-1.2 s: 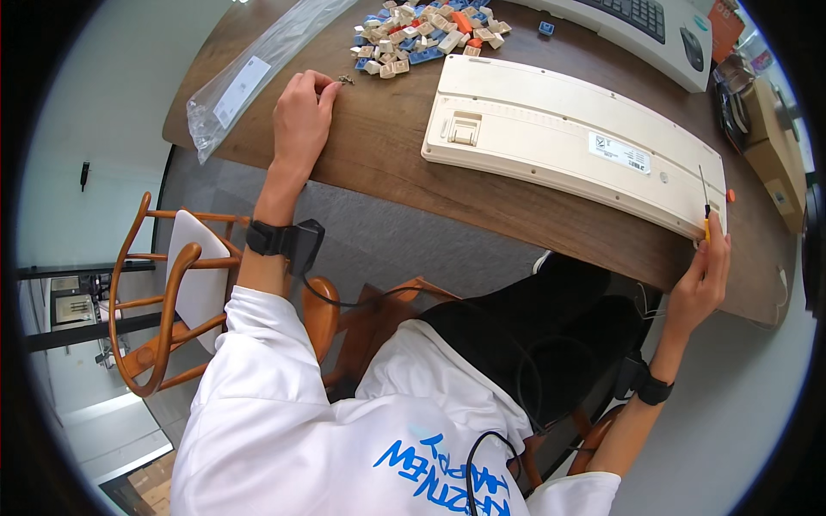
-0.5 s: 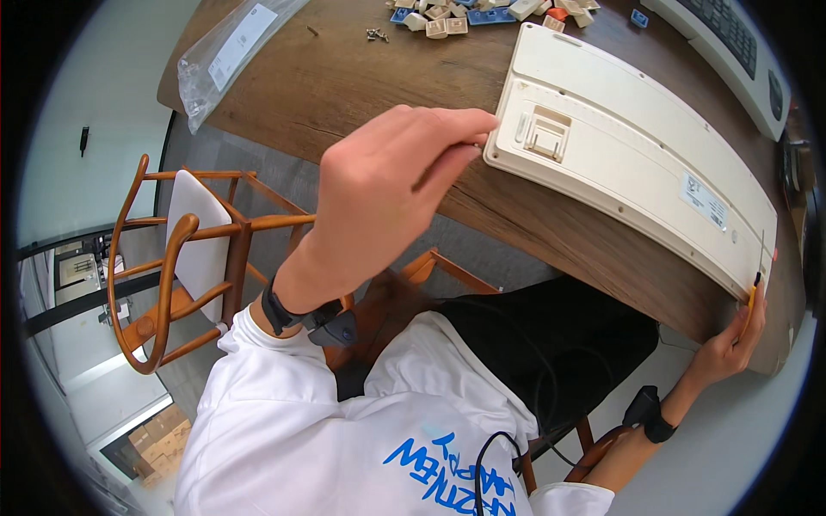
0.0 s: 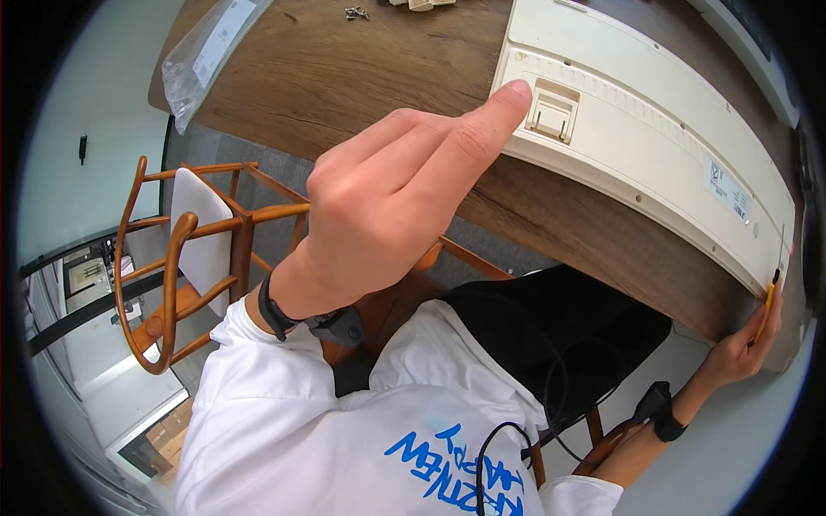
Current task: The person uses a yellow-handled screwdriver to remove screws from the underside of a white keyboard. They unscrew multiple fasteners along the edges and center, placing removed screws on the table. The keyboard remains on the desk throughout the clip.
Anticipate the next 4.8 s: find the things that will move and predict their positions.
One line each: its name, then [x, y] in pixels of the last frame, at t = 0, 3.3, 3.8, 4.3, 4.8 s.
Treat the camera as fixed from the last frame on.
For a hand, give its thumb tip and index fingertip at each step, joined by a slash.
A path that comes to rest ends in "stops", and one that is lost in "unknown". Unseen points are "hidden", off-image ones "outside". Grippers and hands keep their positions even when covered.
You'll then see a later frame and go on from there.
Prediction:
yellow-handled screwdriver: [773, 285] hidden hidden hidden [791, 306]
left hand: [473, 136]/[507, 95] [450, 136]/[477, 124] [461, 140]/[482, 127] [458, 136]/[479, 105] [486, 150]/[533, 91]
right hand: [766, 308]/[779, 285] [753, 308]/[764, 293] unknown

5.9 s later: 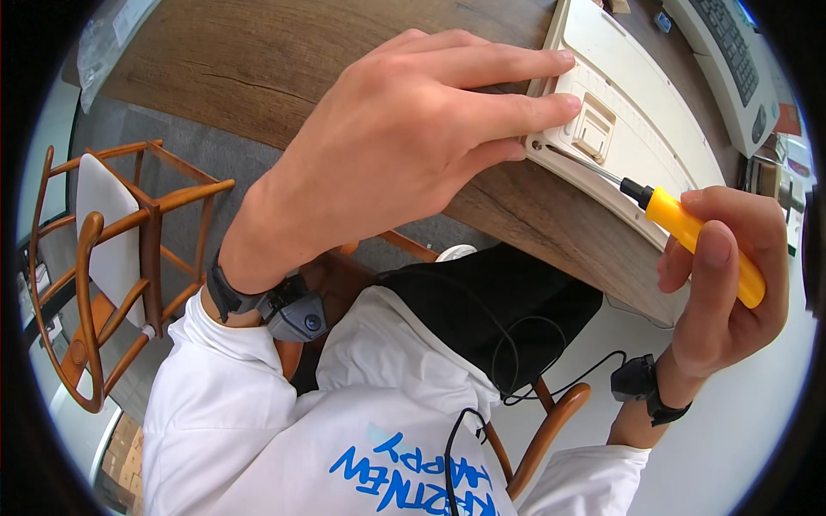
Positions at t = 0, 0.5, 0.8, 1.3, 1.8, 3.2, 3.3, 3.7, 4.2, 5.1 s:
left hand: [496, 139]/[572, 112] [502, 142]/[576, 115] [503, 144]/[575, 117] [505, 143]/[576, 120] [506, 145]/[576, 122] [532, 136]/[575, 106] [534, 136]/[577, 109] [529, 140]/[573, 108] [515, 132]/[577, 116] [522, 144]/[569, 108]
right hand: [707, 231]/[692, 196] [692, 225]/[683, 192] [691, 243]/[685, 206] [699, 240]/[686, 196] [702, 242]/[689, 195] [692, 247]/[699, 211] [694, 246]/[700, 211] [696, 243]/[704, 208] [700, 241]/[706, 208] [701, 236]/[710, 207]

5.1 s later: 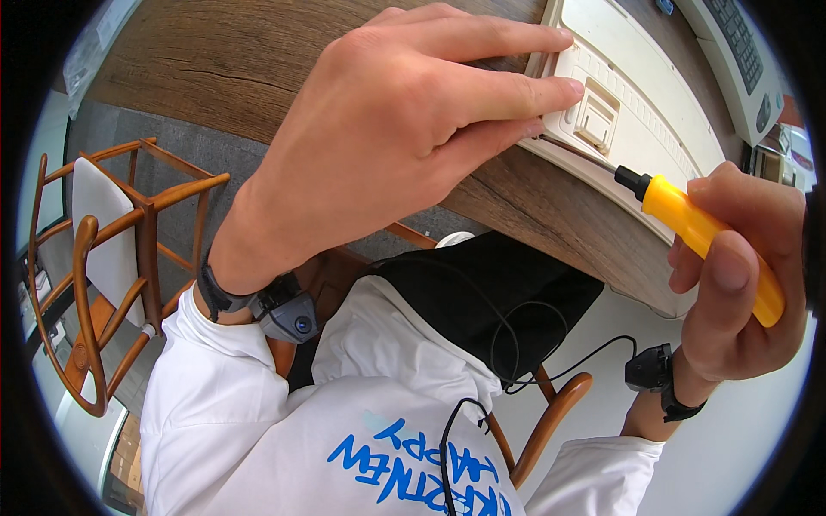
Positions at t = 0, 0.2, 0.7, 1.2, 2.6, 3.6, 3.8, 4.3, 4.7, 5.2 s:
yellow-handled screwdriver: [654, 193] [654, 192] [654, 172] [653, 162] [630, 180] [619, 171] [587, 115] [618, 108] [629, 158] [604, 152]
small metal screw: [534, 137] [535, 137] [534, 134] [533, 146] [540, 211] [541, 192] [537, 144] [533, 121] [526, 187] [524, 163]
left hand: [517, 127]/[568, 88] [523, 124]/[580, 89] [519, 123]/[574, 88] [534, 119]/[563, 100] [511, 120]/[551, 91] [511, 122]/[553, 94] [509, 122]/[548, 92] [506, 114]/[548, 87] [514, 122]/[559, 90] [513, 124]/[562, 94]
right hand: [711, 229]/[721, 198] [711, 227]/[721, 195] [721, 205]/[731, 174] [691, 161]/[716, 137] [654, 161]/[646, 81] [638, 161]/[669, 80] [625, 108]/[621, 47] [672, 114]/[685, 92] [638, 143]/[652, 114] [664, 159]/[666, 120]

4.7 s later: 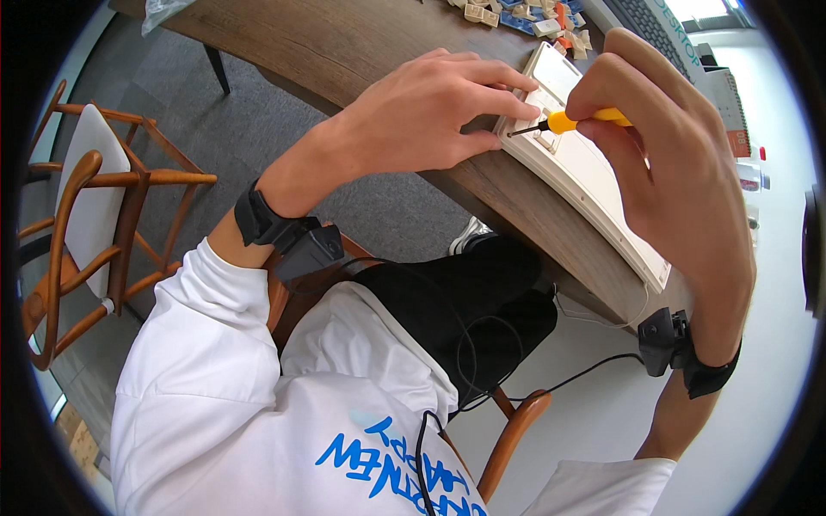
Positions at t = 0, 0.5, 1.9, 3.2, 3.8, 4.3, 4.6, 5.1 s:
yellow-handled screwdriver: [558, 123] [548, 127] [550, 125] [559, 128] [546, 137] [553, 141] [567, 146] [563, 126]
right hand: [562, 119]/[564, 100] [580, 132]/[575, 107] [604, 140]/[585, 116] [613, 136]/[594, 110] [579, 168]/[557, 129] [589, 169]/[567, 126] [587, 164]/[574, 136] [581, 122]/[568, 100]

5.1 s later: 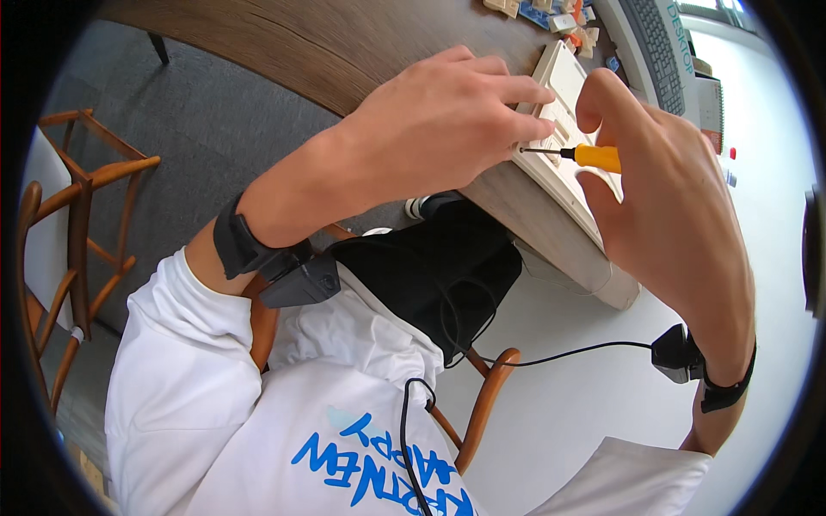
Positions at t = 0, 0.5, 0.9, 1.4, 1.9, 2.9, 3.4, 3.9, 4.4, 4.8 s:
yellow-handled screwdriver: [583, 155] [567, 158] [582, 171] [578, 161] [581, 161] [565, 144] [574, 160] [575, 169] [580, 157] [574, 156]
right hand: [598, 151]/[597, 136] [587, 183]/[582, 157] [594, 187]/[594, 160] [596, 165]/[605, 162] [597, 187]/[597, 158] [582, 141]/[596, 147] [593, 171]/[586, 155] [598, 179]/[592, 159] [594, 165]/[599, 166] [588, 164]/[592, 144]

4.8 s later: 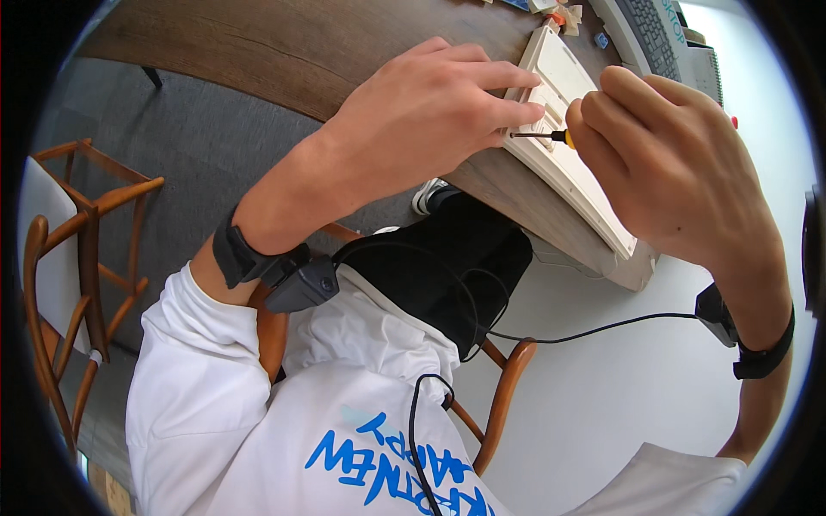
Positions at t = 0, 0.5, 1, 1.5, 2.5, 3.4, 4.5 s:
yellow-handled screwdriver: [567, 137] [562, 139] [576, 137] [561, 137] [567, 125] [551, 148] [593, 321]
left hand: [499, 127]/[531, 112] [493, 128]/[528, 112] [496, 125]/[530, 112] [500, 128]/[530, 112] [490, 131]/[519, 114] [492, 131]/[523, 112] outside
right hand: [583, 144]/[583, 123] [589, 149]/[589, 138] [592, 147]/[596, 149] [584, 148]/[580, 132] [582, 135]/[595, 122] [579, 182]/[579, 150] [596, 323]/[597, 320]

